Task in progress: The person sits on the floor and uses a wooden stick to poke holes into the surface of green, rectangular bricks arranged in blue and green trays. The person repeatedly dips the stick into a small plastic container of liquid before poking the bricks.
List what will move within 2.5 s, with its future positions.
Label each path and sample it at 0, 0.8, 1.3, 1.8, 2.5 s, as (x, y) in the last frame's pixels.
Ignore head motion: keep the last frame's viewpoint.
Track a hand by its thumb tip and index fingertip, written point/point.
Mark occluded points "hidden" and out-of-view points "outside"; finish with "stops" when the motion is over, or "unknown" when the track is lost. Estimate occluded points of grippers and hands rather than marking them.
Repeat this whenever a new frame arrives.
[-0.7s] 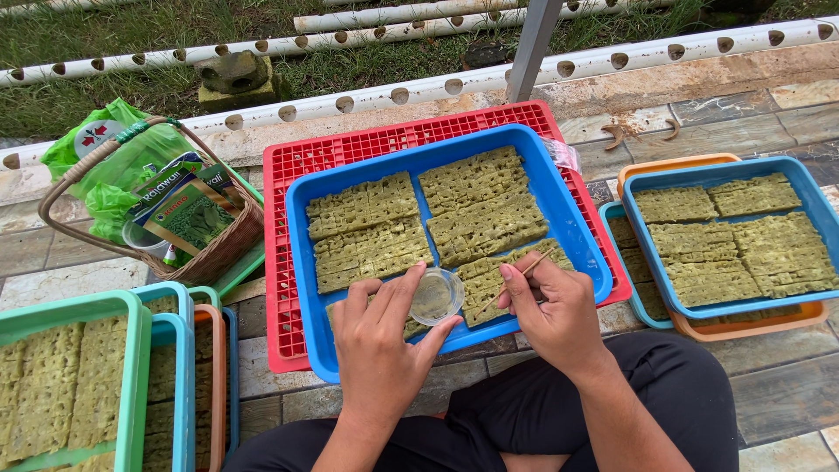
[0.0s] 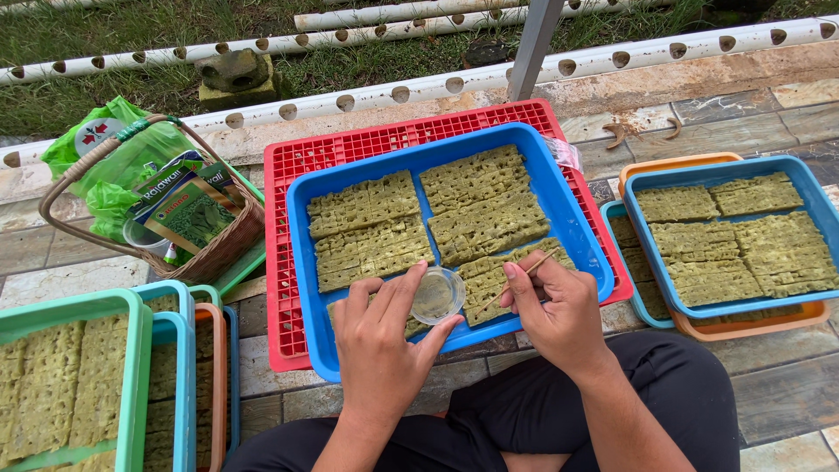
right hand: (509, 269)/(507, 290) (510, 269)/(506, 290) (527, 257)/(516, 276) (522, 257)/(511, 270) (510, 262)/(500, 271)

